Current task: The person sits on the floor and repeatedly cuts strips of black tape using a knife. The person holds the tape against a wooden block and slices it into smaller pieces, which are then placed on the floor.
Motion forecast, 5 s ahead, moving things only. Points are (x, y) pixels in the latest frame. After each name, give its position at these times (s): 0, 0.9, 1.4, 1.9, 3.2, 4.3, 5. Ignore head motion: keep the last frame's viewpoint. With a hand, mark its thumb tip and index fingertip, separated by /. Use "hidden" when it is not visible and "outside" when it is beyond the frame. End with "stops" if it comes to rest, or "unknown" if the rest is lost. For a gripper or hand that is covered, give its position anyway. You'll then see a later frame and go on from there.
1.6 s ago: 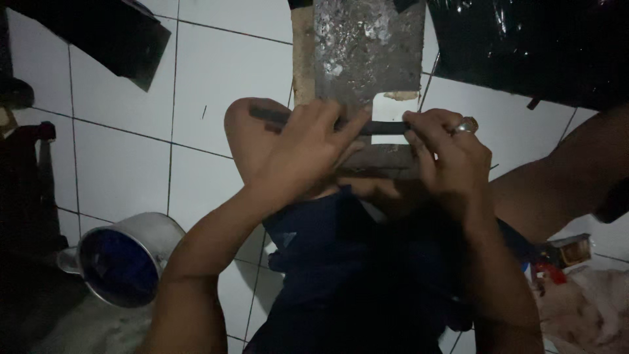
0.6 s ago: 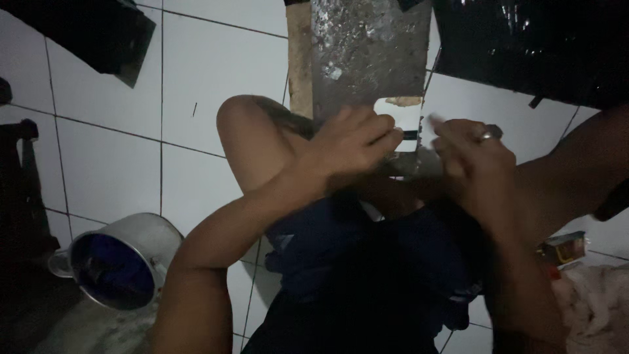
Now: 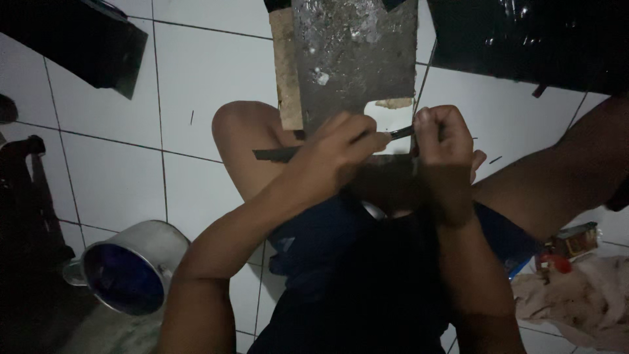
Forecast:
black tape strip: (339, 146) (391, 138) (407, 131) (424, 111) hidden hidden hidden
left hand: (364, 149)/(387, 136) (373, 151)/(390, 138) (373, 150)/(393, 137) (388, 152)/(409, 133) outside outside (337, 129)/(358, 112)
right hand: (422, 113)/(417, 126) (441, 85)/(436, 97) (448, 77)/(439, 88) (460, 79)/(450, 89) (557, 67)/(561, 61) (464, 111)/(464, 106) (450, 137)/(451, 128)

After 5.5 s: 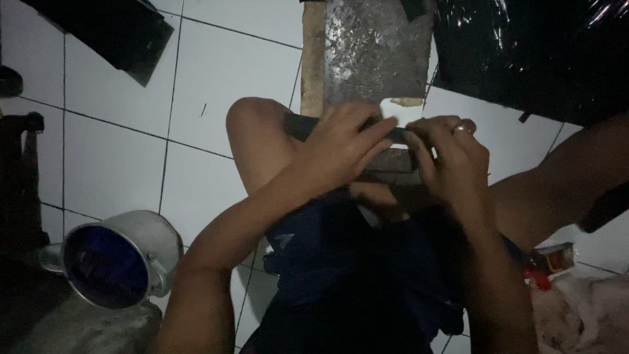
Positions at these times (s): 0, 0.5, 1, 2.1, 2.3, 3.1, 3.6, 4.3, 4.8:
black tape strip: (346, 131) (347, 132) (355, 133) (407, 138) (414, 138) (445, 118) (459, 132) (347, 119) (343, 126)
left hand: (386, 147)/(394, 125) (391, 140)/(398, 131) (385, 145)/(400, 135) (391, 139)/(407, 132) (392, 139)/(408, 132) (411, 147)/(425, 129) (445, 140)/(460, 131) (362, 137)/(380, 113) (402, 142)/(409, 123)
right hand: (411, 136)/(415, 125) (423, 142)/(415, 128) (443, 141)/(432, 123) (451, 104)/(447, 118) (454, 104)/(449, 115) (478, 106)/(465, 114) (419, 202)/(431, 183) (423, 135)/(426, 119) (422, 138)/(424, 117)

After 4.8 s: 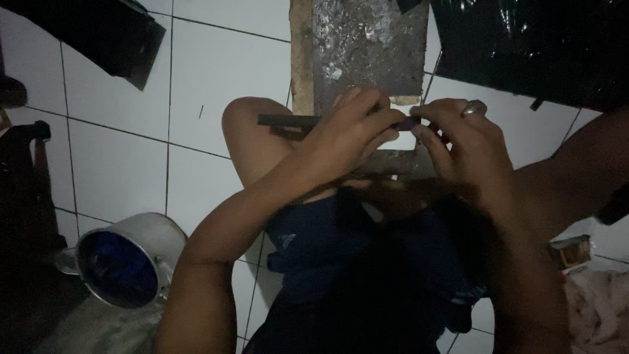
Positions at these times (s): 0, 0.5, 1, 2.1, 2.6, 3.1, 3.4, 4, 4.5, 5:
black tape strip: (334, 123) (332, 123) (331, 125) (343, 140) (355, 143) (399, 136) (407, 135) (413, 130) (443, 108) hidden
left hand: (395, 138)/(402, 118) (394, 137)/(401, 116) (391, 140)/(401, 125) (389, 142)/(408, 126) (383, 146)/(398, 133) (383, 146)/(400, 132) (381, 146)/(400, 130) (384, 147)/(401, 131) (404, 145)/(427, 120) (401, 140)/(416, 117)
right hand: (416, 132)/(417, 110) (417, 133)/(419, 116) (424, 136)/(419, 122) (423, 112)/(421, 123) (434, 109)/(431, 121) (445, 94)/(440, 109) (448, 89)/(444, 101) (442, 86)/(438, 95) (473, 87)/(463, 93) outside

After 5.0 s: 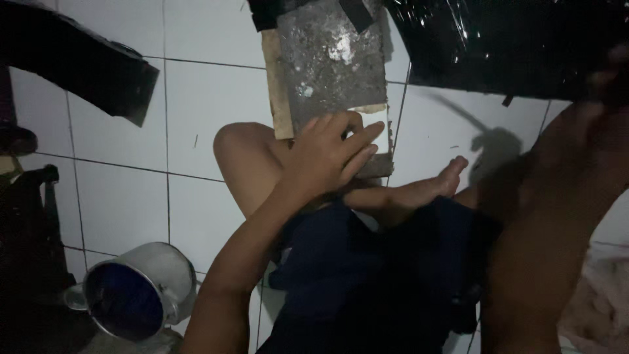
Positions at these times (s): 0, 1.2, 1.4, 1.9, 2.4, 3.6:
black tape strip: hidden hidden hidden (337, 128) (321, 150) (325, 158)
left hand: (372, 150)/(383, 127) outside outside (315, 142)/(331, 126) (349, 161)/(354, 137) (371, 183)/(375, 142)
right hand: (625, 85)/(600, 76) (454, 125)/(454, 121) (449, 131)/(449, 127) (421, 138)/(422, 129) (382, 149)/(381, 130) (403, 131)/(398, 133)

